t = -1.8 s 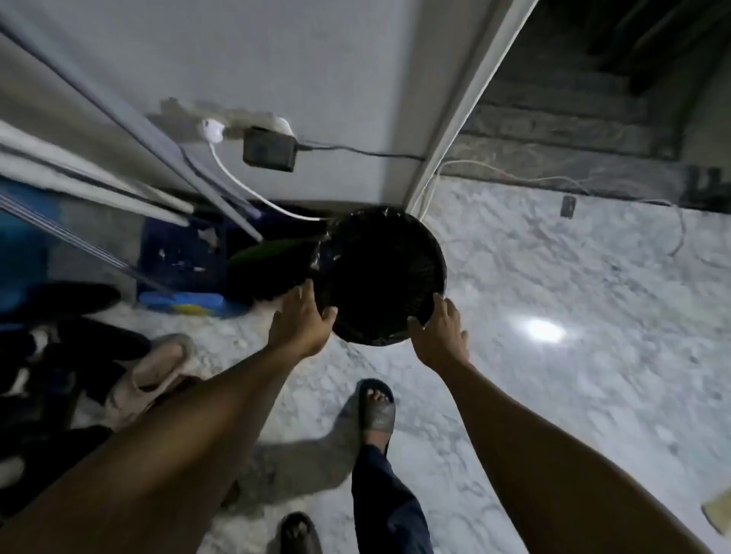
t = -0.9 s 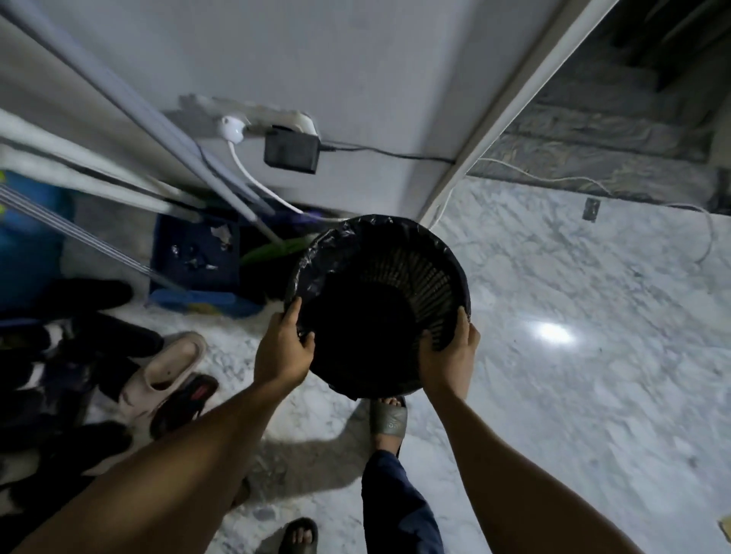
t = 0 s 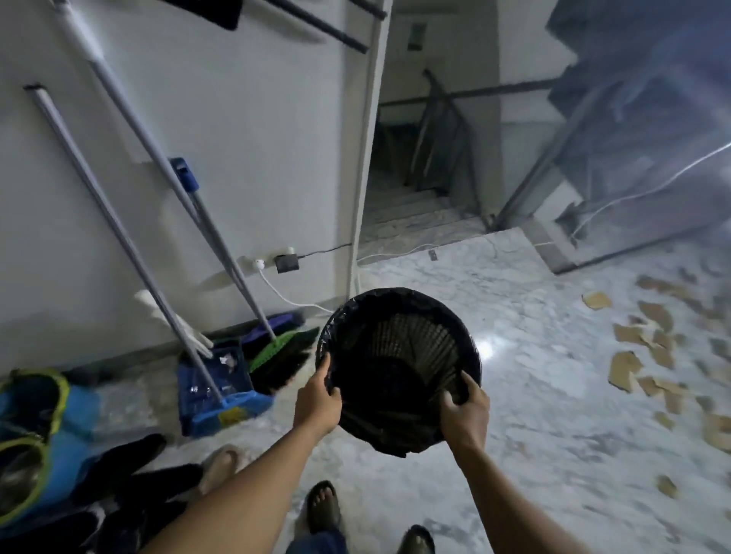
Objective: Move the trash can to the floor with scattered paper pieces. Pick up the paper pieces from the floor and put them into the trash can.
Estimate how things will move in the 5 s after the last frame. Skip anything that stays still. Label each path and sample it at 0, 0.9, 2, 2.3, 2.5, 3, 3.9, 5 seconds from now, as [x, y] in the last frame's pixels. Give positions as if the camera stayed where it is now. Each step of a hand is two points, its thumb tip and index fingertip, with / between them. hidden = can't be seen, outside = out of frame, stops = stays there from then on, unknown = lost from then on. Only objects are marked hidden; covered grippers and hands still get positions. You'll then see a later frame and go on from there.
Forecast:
black mesh trash can with liner: [399, 370] outside outside outside outside outside outside [721, 310]
left hand: [336, 386]/[327, 350] outside outside outside outside outside [723, 303]/[724, 292] [630, 343]/[623, 326]
right hand: [442, 391]/[457, 374] outside outside outside outside outside outside [619, 362]/[632, 364]

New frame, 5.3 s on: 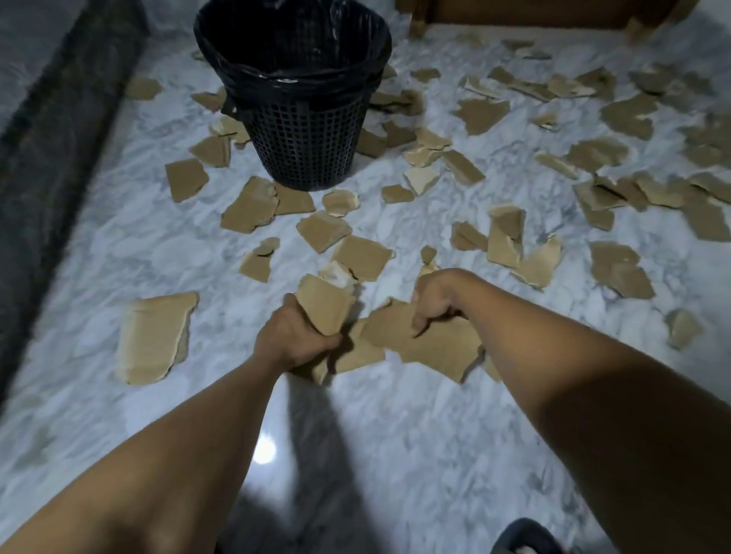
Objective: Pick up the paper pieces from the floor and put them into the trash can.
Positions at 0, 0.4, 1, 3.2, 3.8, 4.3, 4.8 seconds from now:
bunch of torn brown paper pieces: [322, 320] [366, 342] [350, 331] [514, 378] [454, 339] [176, 335] [214, 263]
bunch of torn brown paper with long piece: [428, 340] [421, 290] [425, 300] [611, 445] [486, 360] [327, 329] [344, 246]
left hand: [345, 336]/[302, 305] [374, 360]/[344, 324] [364, 343]/[333, 327] [510, 384]/[498, 348] [440, 345]/[432, 320] [195, 321]/[143, 315] [237, 268]/[219, 257]
right hand: [406, 335]/[426, 320] [422, 284]/[434, 287] [417, 287]/[424, 290] [616, 427]/[661, 455] [487, 349]/[506, 327] [304, 322]/[319, 289] [293, 230]/[323, 218]

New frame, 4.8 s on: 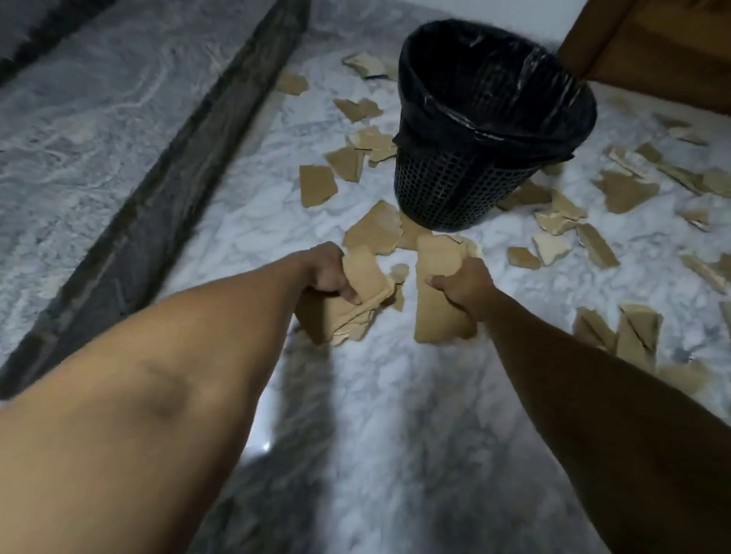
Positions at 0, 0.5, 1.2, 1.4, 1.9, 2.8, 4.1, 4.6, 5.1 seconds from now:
bunch of torn brown paper pieces: [352, 297] [405, 304] [407, 265] [405, 279] [373, 287] [347, 288] hidden hidden hidden
bunch of torn brown paper with long piece: [443, 290] [451, 300] [458, 270] [448, 273] [448, 285] [411, 302] hidden hidden hidden
bunch of small brown paper scraps: [529, 321] [529, 321] [529, 321] [529, 321] [529, 321] [529, 321] [529, 321] [531, 322] [619, 333]
left hand: [366, 305]/[342, 281] [423, 312]/[403, 277] [418, 265]/[406, 236] [424, 282]/[398, 261] [389, 286]/[367, 272] [359, 272]/[332, 265] [638, 150]/[620, 140] [527, 329]/[525, 321] [617, 332]/[607, 316]
right hand: [425, 276]/[453, 269] [432, 290]/[455, 271] [448, 261]/[464, 238] [447, 262]/[456, 238] [436, 271]/[450, 244] [397, 296]/[413, 263] [657, 176]/[640, 180] [639, 299]/[640, 303] [630, 262]/[630, 267]

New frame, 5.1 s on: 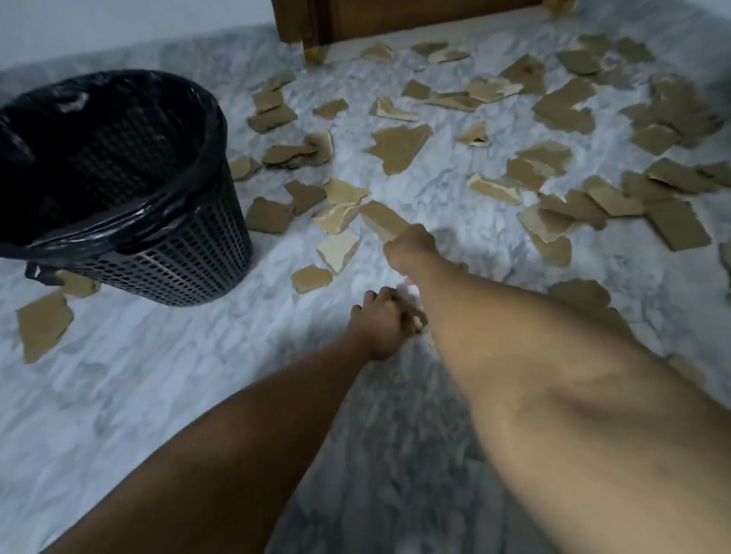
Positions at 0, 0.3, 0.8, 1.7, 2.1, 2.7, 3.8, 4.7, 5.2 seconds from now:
bunch of small brown paper scraps: [411, 320] [419, 332] [403, 341] [380, 332] [370, 297] [466, 286] [427, 285] [348, 264] [353, 247]
bunch of torn brown paper pieces: [444, 319] [444, 319] [456, 318] [452, 320] [409, 339] [449, 376] [398, 392] [401, 308] [394, 233]
left hand: [406, 322]/[400, 304] [417, 335]/[401, 316] [385, 340]/[385, 324] [369, 341]/[360, 309] [378, 305]/[370, 309] [475, 282]/[452, 284] [416, 297]/[404, 284] [334, 288]/[333, 282] [350, 271]/[353, 263]
right hand: [385, 244]/[395, 243] [476, 319]/[497, 305] [475, 330]/[528, 321] [469, 314]/[481, 323] [409, 354]/[445, 323] [484, 375]/[489, 361] [400, 396]/[411, 354] [403, 300]/[415, 295] [396, 221]/[413, 226]

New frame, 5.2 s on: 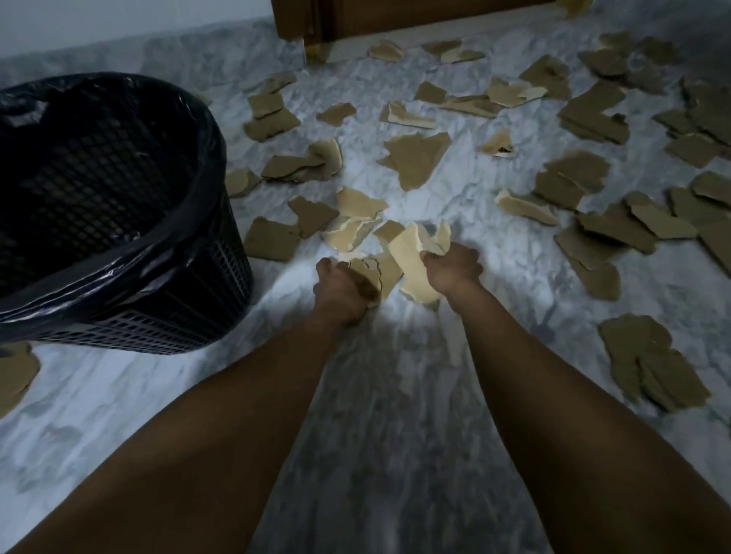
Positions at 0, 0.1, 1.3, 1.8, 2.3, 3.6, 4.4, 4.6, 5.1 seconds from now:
bunch of small brown paper scraps: [372, 278] [371, 279] [482, 336] [674, 276] [668, 353] [502, 375] [492, 325] stops
bunch of torn brown paper pieces: [418, 260] [405, 259] [614, 369] [683, 365] [710, 426] [652, 352] [578, 274] [576, 281] [558, 277]
left hand: [370, 306]/[372, 296] [369, 306]/[373, 293] [483, 367]/[478, 363] [687, 306]/[658, 295] [712, 362]/[654, 347] [496, 394]/[489, 360] [516, 342]/[473, 288] [499, 341]/[471, 296] [507, 338]/[466, 279]
right hand: [422, 248]/[440, 252] [409, 246]/[430, 245] [625, 354]/[627, 358] [726, 351]/[721, 369] [705, 417]/[726, 434] [658, 338]/[668, 357] [572, 263]/[589, 269] [566, 275]/[591, 280] [551, 264]/[595, 270]

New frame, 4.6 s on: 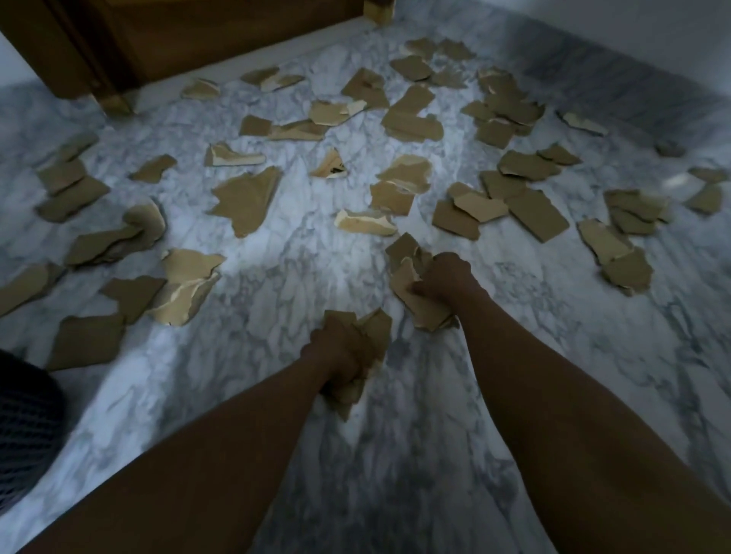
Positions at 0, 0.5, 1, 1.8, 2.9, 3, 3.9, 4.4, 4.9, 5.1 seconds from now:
black mesh trash can with liner: [25, 423] [25, 423] [25, 423] [25, 423] outside outside outside [48, 32] [94, 58] [89, 68]
bunch of small brown paper scraps: [356, 352] [358, 353] [309, 379] outside hidden hidden hidden hidden hidden hidden
bunch of torn brown paper pieces: [418, 286] [407, 284] [396, 351] outside hidden hidden hidden hidden hidden hidden
left hand: [363, 369]/[332, 329] [368, 363]/[321, 313] [330, 391]/[301, 355] outside outside unknown
right hand: [406, 284]/[431, 281] [394, 276]/[437, 266] [383, 372]/[420, 325] outside outside outside outside [111, 114]/[135, 95] [92, 53]/[115, 60] [88, 48]/[117, 62]

